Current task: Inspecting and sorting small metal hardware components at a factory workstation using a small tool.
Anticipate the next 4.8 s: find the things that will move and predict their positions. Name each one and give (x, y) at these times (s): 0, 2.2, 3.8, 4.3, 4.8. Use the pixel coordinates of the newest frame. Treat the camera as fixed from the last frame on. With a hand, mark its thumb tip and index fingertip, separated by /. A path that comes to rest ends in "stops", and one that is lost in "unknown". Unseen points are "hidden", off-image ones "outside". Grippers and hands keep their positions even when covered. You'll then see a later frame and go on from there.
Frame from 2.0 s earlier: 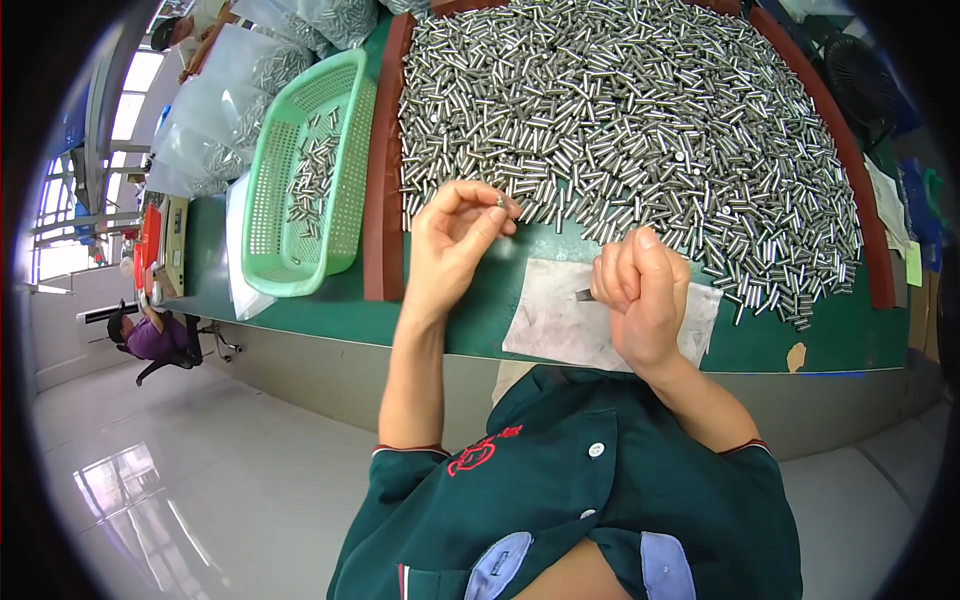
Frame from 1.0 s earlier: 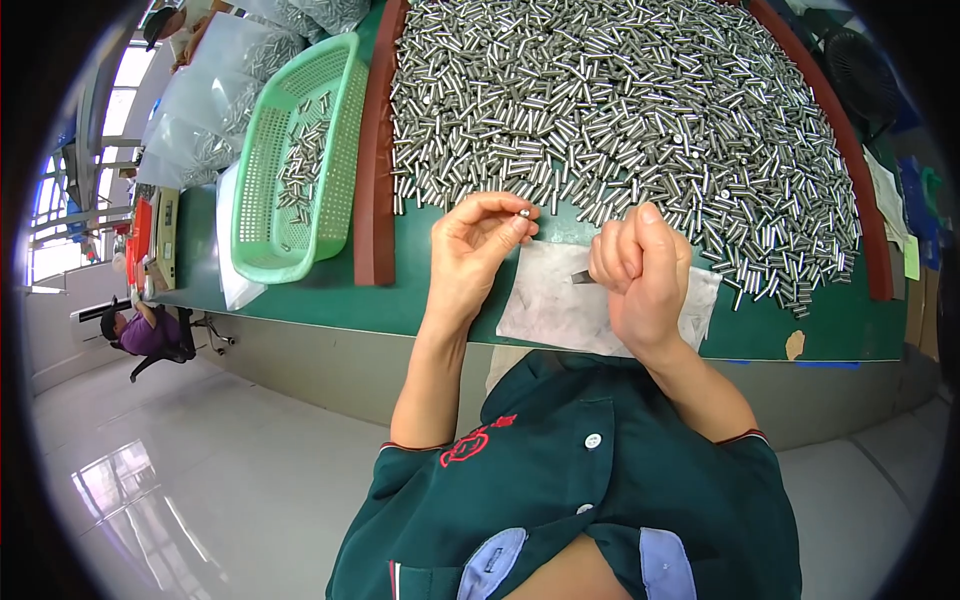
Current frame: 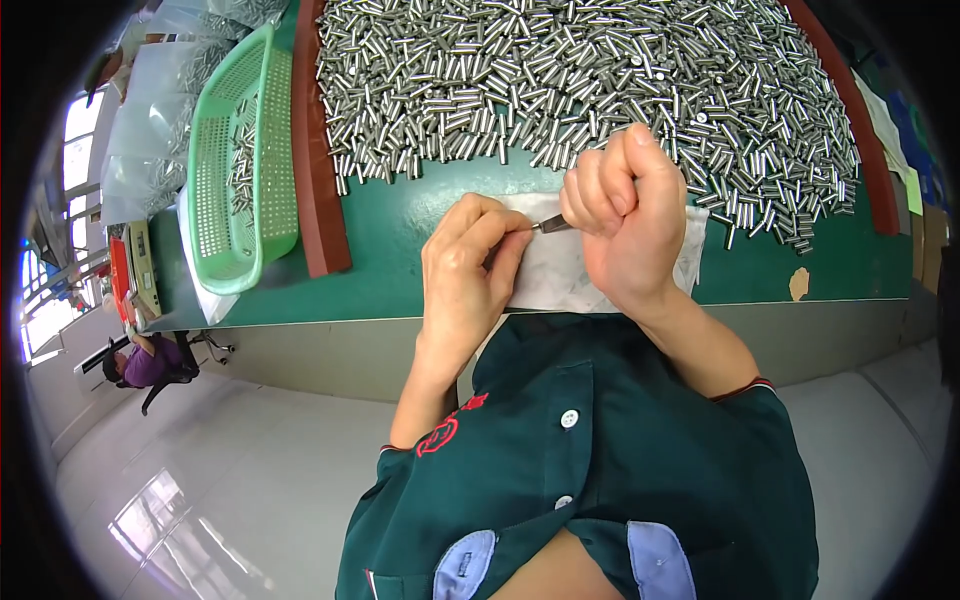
small steel pin: (535, 226) (483, 207) hidden hidden hidden
small steel pin: hidden hidden (425, 138) (494, 196) (540, 229)
left hand: (518, 236)/(514, 231) (460, 205)/(479, 198) (407, 143)/(425, 129) (486, 206)/(482, 198) (526, 239)/(518, 240)
right hand: (635, 127)/(627, 205) (597, 144)/(592, 221) unknown

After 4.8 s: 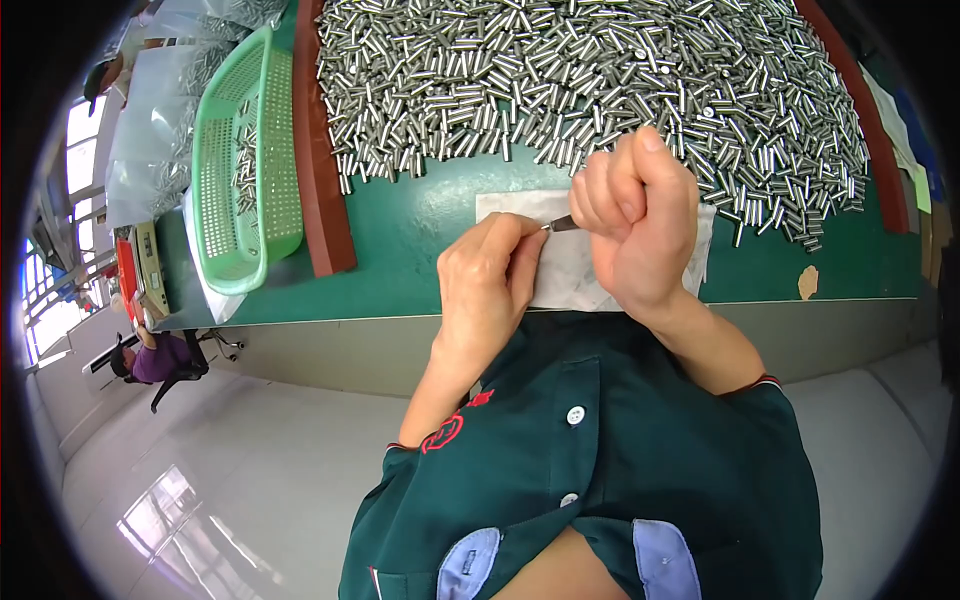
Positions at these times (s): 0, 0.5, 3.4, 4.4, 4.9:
small steel pin: hidden hidden (438, 114) (508, 191) (537, 227)
left hand: (532, 237)/(524, 238) (531, 237)/(523, 241) (427, 121)/(439, 100) (533, 231)/(523, 221) (523, 237)/(515, 234)

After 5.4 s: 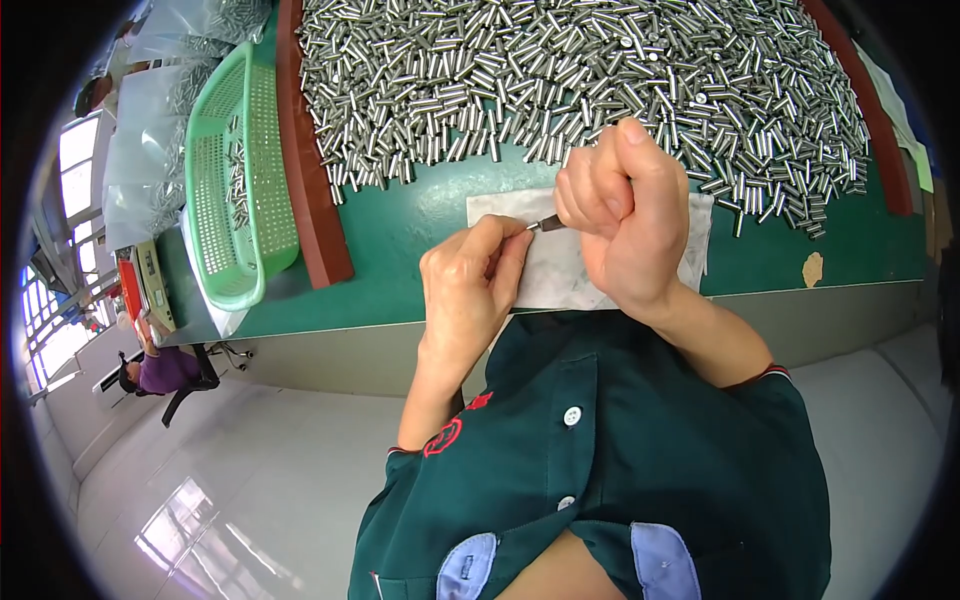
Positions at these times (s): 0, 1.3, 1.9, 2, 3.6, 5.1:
small steel pin: (533, 225) (453, 219) hidden hidden hidden hidden
small steel pin: hidden hidden hidden hidden (531, 225) (463, 203)
left hand: (518, 237)/(509, 239) (442, 221)/(455, 219) (443, 127)/(434, 124) (446, 121)/(437, 123) (517, 232)/(508, 233) (443, 204)/(471, 184)
right hand: (626, 125)/(620, 206) (580, 144)/(589, 223) (588, 141)/(593, 218) (591, 135)/(595, 215) (615, 125)/(610, 207) (586, 130)/(588, 210)

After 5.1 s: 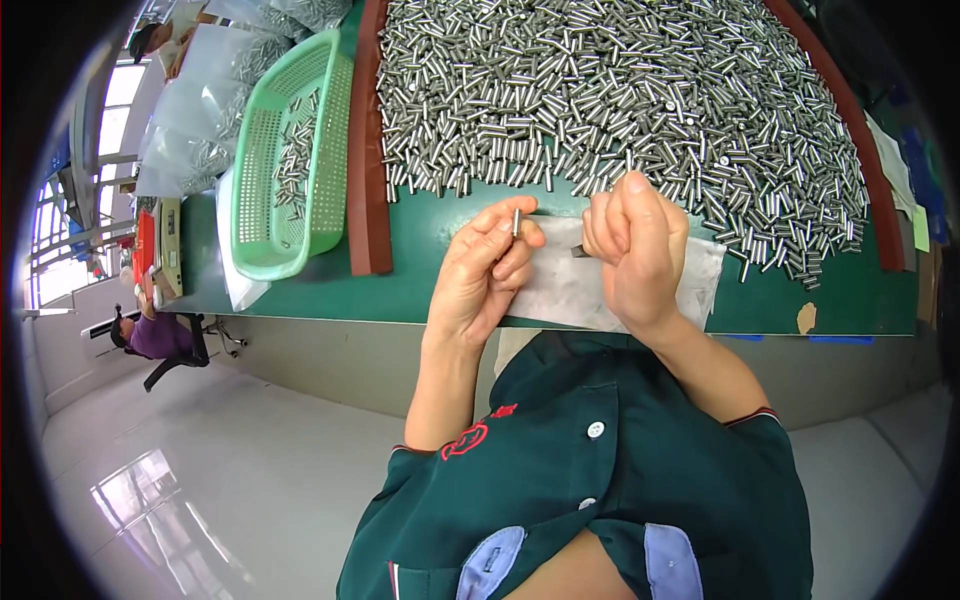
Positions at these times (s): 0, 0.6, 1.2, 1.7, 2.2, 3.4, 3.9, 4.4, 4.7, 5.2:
small flat metal blade tool: (579, 250) (578, 247) (577, 245) (579, 247) hidden (587, 246) (586, 245) (578, 244) (586, 244) (600, 244)
small steel pin: hidden hidden hidden (486, 143) (499, 141) (566, 252) (566, 253) (567, 253) (567, 254) (538, 244)
left hand: (499, 220)/(524, 207) (510, 166)/(503, 154) (515, 155)/(513, 144) (461, 129)/(480, 134) (490, 145)/(500, 131) (554, 261)/(546, 258) (555, 259)/(547, 258) (556, 259)/(548, 260) (554, 260)/(546, 262) (533, 248)/(529, 247)

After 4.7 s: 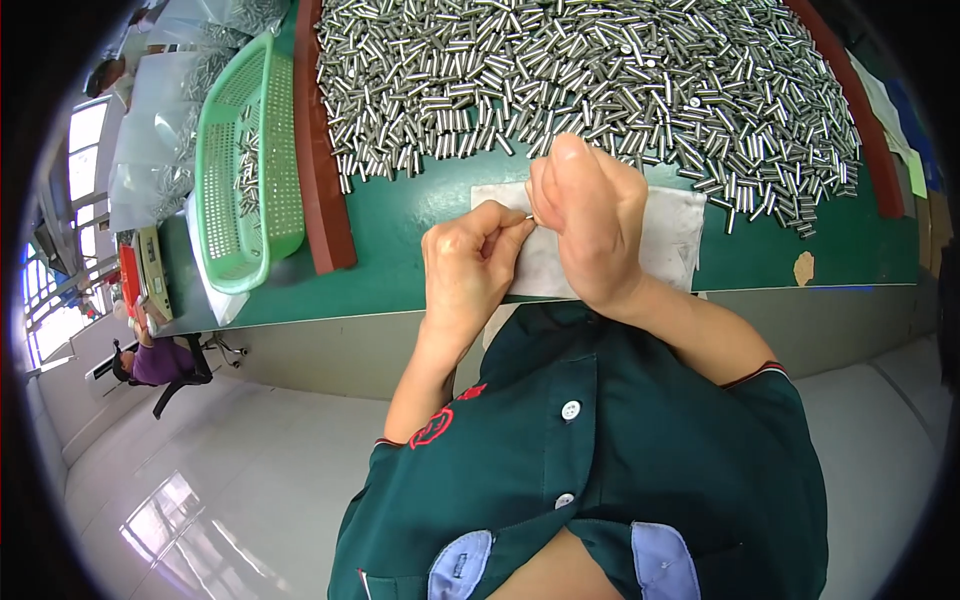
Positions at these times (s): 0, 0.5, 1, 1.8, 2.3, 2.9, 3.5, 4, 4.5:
small steel pin: (530, 217) (491, 212) hidden hidden hidden hidden hidden hidden hidden
small steel pin: hidden hidden hidden (427, 117) (456, 141) (441, 151) hidden hidden hidden
left hand: (515, 226)/(507, 229) (486, 217)/(481, 217) (408, 160)/(437, 173) (403, 110)/(419, 111) (440, 145)/(455, 124) (402, 131)/(434, 138) (478, 126)/(467, 136) (450, 146)/(454, 130) (424, 135)/(454, 130)
right hand: (564, 142)/(572, 210) (645, 119)/(625, 192) (623, 125)/(621, 200) unknown

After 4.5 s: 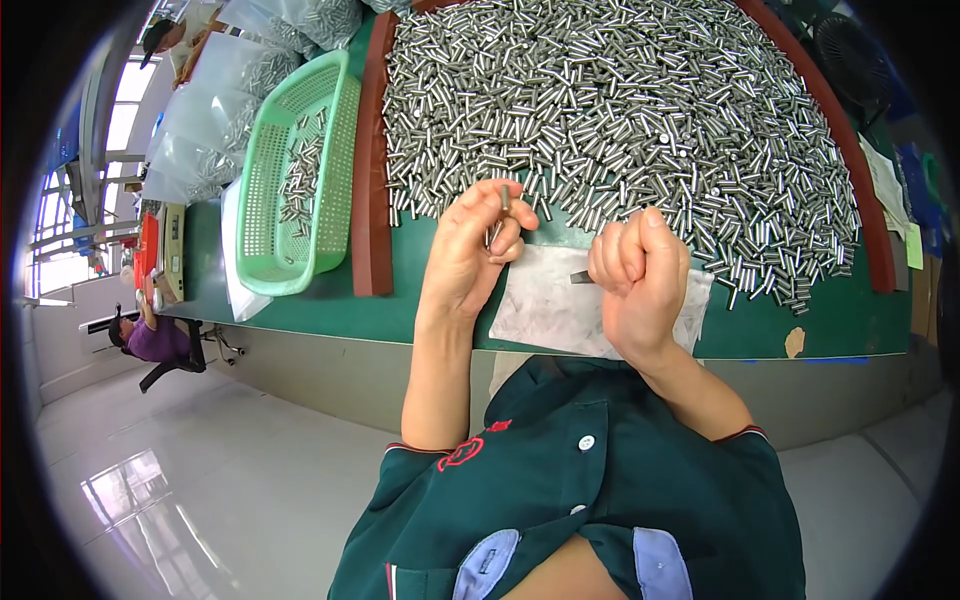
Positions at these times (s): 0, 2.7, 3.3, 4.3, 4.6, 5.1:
small steel pin: hidden (501, 205) (509, 211) (558, 285) stops
left hand: (484, 194)/(510, 194) (489, 207)/(498, 201) (494, 203)/(513, 197) (554, 296)/(536, 291) stops

